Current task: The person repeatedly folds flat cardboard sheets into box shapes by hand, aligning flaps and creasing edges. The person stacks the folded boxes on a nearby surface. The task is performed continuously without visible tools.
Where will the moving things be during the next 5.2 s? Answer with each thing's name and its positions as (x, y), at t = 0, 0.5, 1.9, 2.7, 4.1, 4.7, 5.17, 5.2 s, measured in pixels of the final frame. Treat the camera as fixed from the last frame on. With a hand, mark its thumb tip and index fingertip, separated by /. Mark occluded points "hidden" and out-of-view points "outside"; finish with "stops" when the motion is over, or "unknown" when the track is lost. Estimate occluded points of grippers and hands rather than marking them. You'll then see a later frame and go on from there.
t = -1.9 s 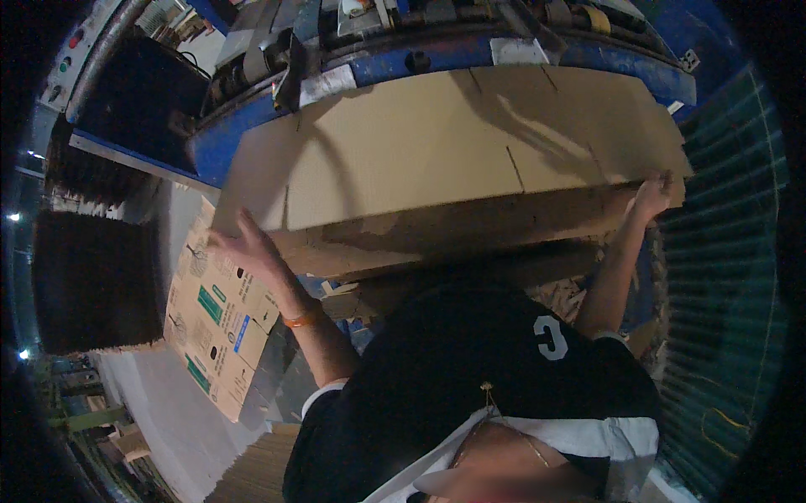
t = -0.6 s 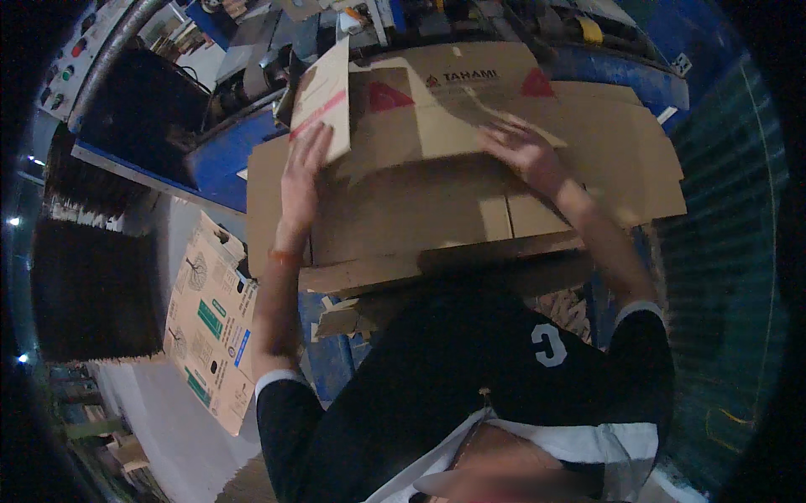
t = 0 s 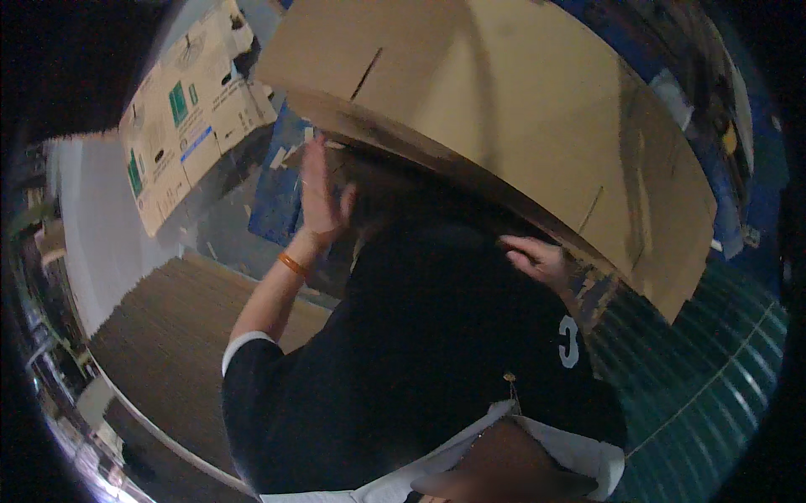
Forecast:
stack of flat cardboard sheets: (416, 195) (417, 218) (421, 207) (594, 194) (616, 166) (537, 195) stops
TAHAMI printed cardboard box blank: hidden hidden hidden (599, 139) (622, 140) (627, 133) (553, 98) (558, 97)
left hand: (362, 184)/(334, 139) (383, 242)/(387, 219) (363, 201)/(375, 196) (326, 81)/(366, 72) (232, 18)/(219, 28) (263, 56)/(259, 49) (177, 56)/(193, 40) (188, 57)/(197, 47)
right hand: (512, 246)/(509, 227) (452, 257)/(461, 225) (485, 242)/(494, 214) (649, 347)/(688, 331) (715, 215)/(710, 217) (693, 282)/(691, 286) (723, 301)/(729, 300) (724, 299)/(731, 301)

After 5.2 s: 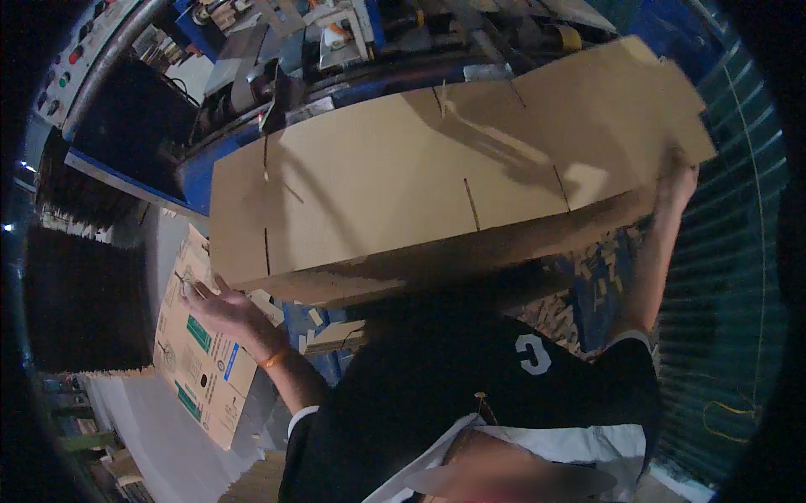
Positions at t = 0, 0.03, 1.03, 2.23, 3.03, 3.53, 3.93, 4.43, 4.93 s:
TAHAMI printed cardboard box blank: (435, 174) (432, 171) (421, 191) hidden hidden hidden hidden hidden hidden
TAHAMI printed cardboard box blank: hidden hidden (244, 220) (425, 162) (390, 182) (426, 193) (404, 157) (407, 150) (402, 158)
left hand: (187, 293)/(191, 281) (194, 292)/(195, 284) (348, 267)/(364, 232) (236, 249)/(220, 279) (230, 255)/(222, 243) (344, 273)/(358, 243) (321, 236)/(337, 200) (358, 246)/(356, 203) (279, 188)/(268, 181)
right hand: (677, 146)/(683, 138) (672, 146)/(681, 137) (496, 243)/(474, 228) (614, 175)/(634, 174) (645, 172)/(662, 155) (502, 266)/(486, 251) (500, 209)/(482, 198) (452, 150)/(450, 147) (348, 141)/(363, 147)

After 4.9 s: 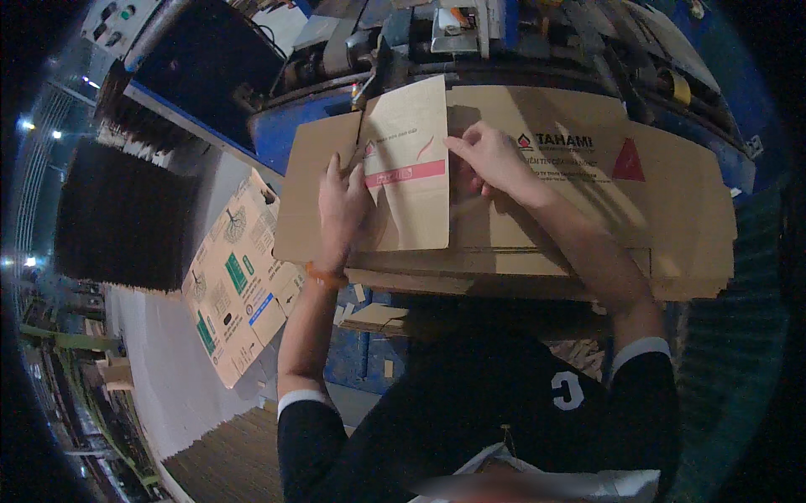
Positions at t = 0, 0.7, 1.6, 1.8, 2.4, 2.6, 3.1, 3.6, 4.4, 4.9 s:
TAHAMI printed cardboard box blank: (497, 170) (511, 169) (514, 153) (509, 140) hidden hidden hidden hidden hidden hidden
TAHAMI printed cardboard box blank: (491, 262) (491, 262) (491, 262) (491, 262) (477, 184) (427, 200) (432, 211) (522, 217) (510, 185) (484, 175)
left hand: (362, 167)/(351, 155) (372, 136)/(371, 150) (421, 209)/(436, 161) (418, 173)/(428, 140) (318, 190)/(267, 204) (316, 220)/(283, 247) (276, 208)/(268, 202) (372, 253)/(374, 213) (424, 238)/(438, 198) (367, 149)/(364, 154)
right hand: (448, 138)/(460, 147) (457, 149)/(467, 152) (601, 253)/(612, 201) (607, 223)/(609, 180) (702, 205)/(714, 202) (712, 244)/(718, 247) (736, 229)/(740, 227) (575, 294)/(569, 278) (524, 190)/(527, 183) (451, 144)/(454, 155)

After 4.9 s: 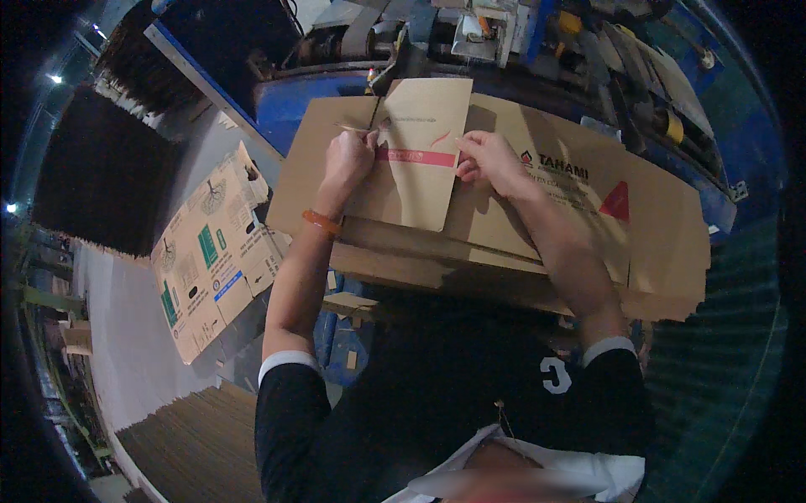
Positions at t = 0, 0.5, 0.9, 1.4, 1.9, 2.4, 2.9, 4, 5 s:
TAHAMI printed cardboard box blank: (485, 174) (492, 174) (498, 174) (517, 148) (541, 76) hidden hidden hidden hidden
TAHAMI printed cardboard box blank: (472, 251) (472, 251) (472, 251) (472, 251) (472, 251) (541, 201) (516, 182) (519, 226) (508, 229)
left hand: (373, 133)/(368, 138) (373, 129)/(365, 140) (389, 141)/(372, 126) (410, 165)/(432, 136) (383, 103)/(356, 71) (283, 193)/(259, 201) (299, 187)/(292, 178) (402, 258)/(430, 230) (397, 271)/(427, 233)
right hand: (456, 141)/(456, 152) (446, 145)/(457, 155) (540, 237)/(553, 204) (599, 251)/(606, 209) (619, 176)/(640, 156) (681, 277)/(690, 279) (710, 271)/(714, 279) (526, 320)/(535, 286) (490, 187)/(502, 171)

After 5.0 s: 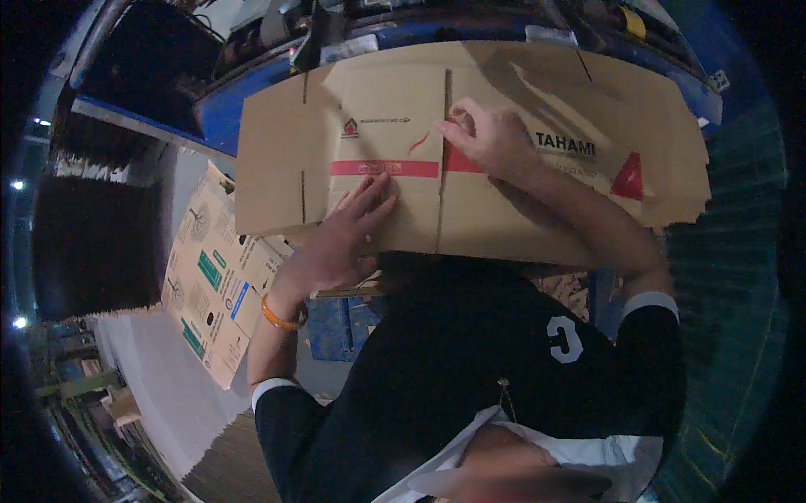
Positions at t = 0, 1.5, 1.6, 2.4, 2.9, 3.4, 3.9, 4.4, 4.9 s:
TAHAMI printed cardboard box blank: (479, 166) (468, 151) (469, 148) (464, 94) (468, 2) hidden hidden hidden hidden
TAHAMI printed cardboard box blank: (271, 157) (271, 157) (271, 157) (271, 157) (271, 157) (513, 122) (493, 135) (495, 154) (497, 157)
left hand: (374, 241)/(392, 194) (351, 120)/(328, 108) (377, 187)/(350, 130) (355, 159)/(375, 125) (339, 72)/(286, 39) (236, 202)/(234, 215) (232, 190)/(231, 185) (354, 222)/(365, 185) (391, 227)/(425, 193)
right hand: (447, 126)/(456, 107) (551, 243)/(537, 213) (552, 243)/(538, 215) (562, 160)/(551, 137) (525, 65)/(528, 37) (655, 174)/(678, 189) (702, 166)/(717, 167) (569, 245)/(556, 231) (573, 246)/(559, 228)

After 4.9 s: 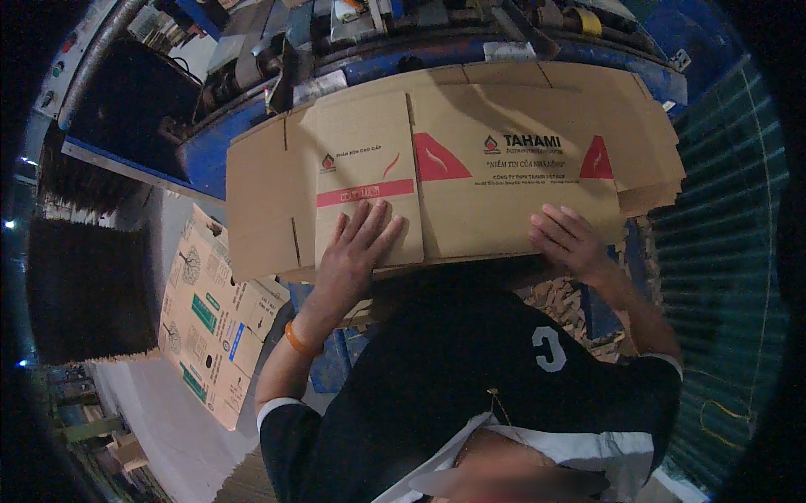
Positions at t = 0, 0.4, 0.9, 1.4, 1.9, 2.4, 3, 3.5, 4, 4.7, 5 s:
TAHAMI printed cardboard box blank: (460, 174) (458, 170) (453, 171) (455, 162) (451, 155) (449, 158) (440, 132) (434, 49) (425, 47) hidden hidden
TAHAMI printed cardboard box blank: (264, 201) (264, 201) (264, 201) (264, 201) (264, 201) (264, 201) (264, 201) (264, 201) (264, 201) (459, 131) (521, 116)
left hand: (372, 253)/(400, 217) (365, 249)/(394, 214) (356, 245)/(390, 210) (337, 184)/(314, 159) (314, 153)/(315, 150) (321, 144)/(315, 141) (329, 202)/(341, 160) (334, 93)/(316, 58) (342, 96)/(320, 72) (254, 200)/(223, 200) (254, 246)/(240, 254)
right hand: (552, 249)/(534, 233) (557, 245)/(547, 237) (550, 236)/(546, 229) (579, 130)/(588, 138) (596, 105)/(598, 104) (582, 101)/(589, 96) (550, 193)/(549, 142) (513, 77)/(514, 58) (477, 92)/(486, 76) (612, 57)/(625, 59) (648, 82)/(656, 93)

